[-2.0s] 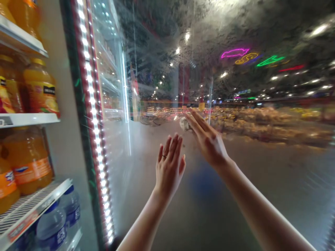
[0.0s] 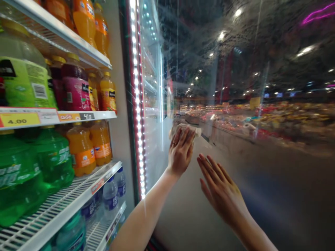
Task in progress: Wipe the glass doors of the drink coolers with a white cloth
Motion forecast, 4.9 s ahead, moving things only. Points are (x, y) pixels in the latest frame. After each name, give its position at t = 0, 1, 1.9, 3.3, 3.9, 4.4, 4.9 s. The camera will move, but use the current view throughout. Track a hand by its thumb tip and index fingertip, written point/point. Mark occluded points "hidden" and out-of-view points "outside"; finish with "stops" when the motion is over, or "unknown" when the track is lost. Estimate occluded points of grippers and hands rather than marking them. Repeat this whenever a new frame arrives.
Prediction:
white cloth: (185, 133) (168, 126) (149, 128) (154, 139) (148, 136) (151, 134) (171, 132)
left hand: (189, 143)/(192, 129) (170, 132)/(170, 119) (153, 130)/(153, 121) (157, 143)/(158, 132) (148, 139)/(149, 132) (154, 137)/(156, 127) (171, 139)/(179, 129)
right hand: (203, 176)/(200, 159) (192, 167)/(185, 152) (184, 170)/(176, 155) (203, 188)/(197, 172) (201, 185)/(196, 172) (201, 181)/(196, 174) (222, 192)/(224, 183)

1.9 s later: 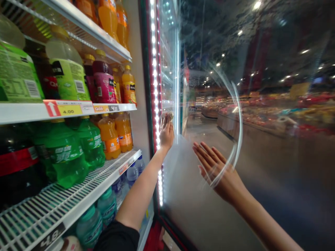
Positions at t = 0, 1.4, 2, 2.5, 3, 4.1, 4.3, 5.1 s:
white cloth: (166, 121) (172, 131) (165, 128) (169, 126) (190, 125) (223, 124) (217, 126) (271, 122)
left hand: (170, 123)/(170, 113) (174, 135)/(175, 124) (165, 131)/(166, 124) (171, 129)/(174, 119) (189, 132)/(198, 121) (210, 132)/(235, 122) (208, 132)/(235, 127) (249, 132)/(308, 128)
right hand: (202, 163)/(196, 148) (224, 182)/(218, 165) (221, 179)/(217, 165) (221, 175)/(217, 167) (246, 189)/(251, 180) (270, 199)/(290, 194) (293, 210)/(329, 207) (298, 210)/outside

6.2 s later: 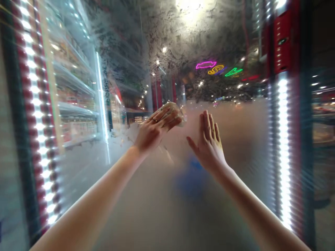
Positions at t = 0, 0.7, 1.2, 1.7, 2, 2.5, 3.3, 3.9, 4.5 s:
white cloth: (172, 115) (172, 90) (190, 91) (197, 108) (211, 117) (220, 122) (235, 113) (238, 118) (249, 133)
left hand: (160, 125)/(181, 117) (172, 107)/(190, 91) (191, 107)/(205, 92) (197, 120)/(214, 105) (209, 128)/(229, 115) (218, 135)/(240, 121) (237, 125)/(255, 115) (242, 130)/(256, 121) (251, 142)/(270, 130)
right hand: (188, 136)/(205, 114) (189, 141)/(199, 120) (193, 144)/(202, 124) (213, 150)/(223, 128) (217, 154)/(223, 131) (253, 146)/(252, 124) (262, 146)/(254, 128) (260, 146)/(265, 127) (259, 145)/(270, 125)

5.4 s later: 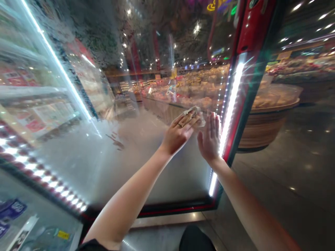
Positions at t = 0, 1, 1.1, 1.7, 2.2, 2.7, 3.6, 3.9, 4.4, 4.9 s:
white cloth: (193, 117) (160, 116) (159, 121) (136, 121) (115, 118) (100, 124) (78, 135) (80, 136) (48, 146) (51, 154)
left hand: (189, 129)/(203, 120) (157, 126)/(169, 118) (156, 131)/(167, 124) (133, 130)/(146, 123) (117, 131)/(125, 122) (101, 137)/(107, 128) (80, 144)/(82, 135) (79, 146)/(86, 135) (60, 153)/(43, 140) (60, 157)/(48, 145)
right hand: (200, 132)/(210, 118) (168, 136)/(172, 119) (166, 137)/(168, 121) (162, 136)/(163, 119) (137, 142)/(133, 126) (127, 142)/(116, 127) (118, 143)/(105, 128) (115, 146)/(100, 130) (105, 156)/(89, 143) (105, 157)/(88, 143)

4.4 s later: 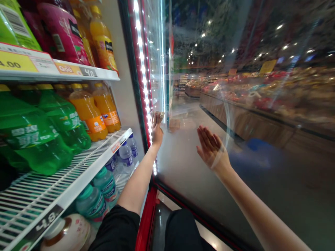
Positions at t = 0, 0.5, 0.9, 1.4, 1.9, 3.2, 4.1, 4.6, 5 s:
white cloth: (158, 119) (156, 125) (167, 124) (182, 124) (197, 127) (253, 151) (285, 149) (287, 159) (322, 161)
left hand: (160, 127)/(160, 114) (158, 129)/(158, 119) (167, 132)/(169, 121) (181, 132)/(186, 120) (193, 137)/(206, 126) (245, 159)/(268, 155) (281, 166)/(313, 157) (284, 174)/(322, 167) (312, 179)/outside
right hand: (198, 145)/(199, 130) (199, 146)/(199, 130) (208, 152)/(212, 135) (236, 164)/(265, 151) (233, 163)/(260, 150) (254, 174)/(287, 165) (295, 215)/(332, 215) (301, 214)/outside (312, 219)/outside

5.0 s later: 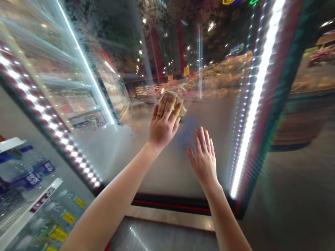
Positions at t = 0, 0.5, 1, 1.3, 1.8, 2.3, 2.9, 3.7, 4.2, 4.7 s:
white cloth: (172, 105) (194, 106) (216, 102) (228, 107) (233, 106) (224, 121) (220, 133) (181, 125) (169, 129) (163, 133)
left hand: (176, 119)/(183, 103) (196, 120)/(207, 105) (217, 114)/(229, 97) (232, 118)/(240, 113) (234, 114)/(243, 108) (223, 131)/(240, 124) (218, 143)/(236, 136) (178, 133)/(189, 123) (166, 136)/(175, 127) (160, 141)/(166, 127)
right hand: (189, 147)/(198, 131) (207, 144)/(214, 129) (223, 145)/(225, 129) (231, 148)/(230, 132) (238, 150)/(243, 135) (238, 149)/(243, 134) (236, 150)/(240, 133) (199, 150)/(203, 136) (177, 151)/(179, 137) (171, 152)/(166, 139)

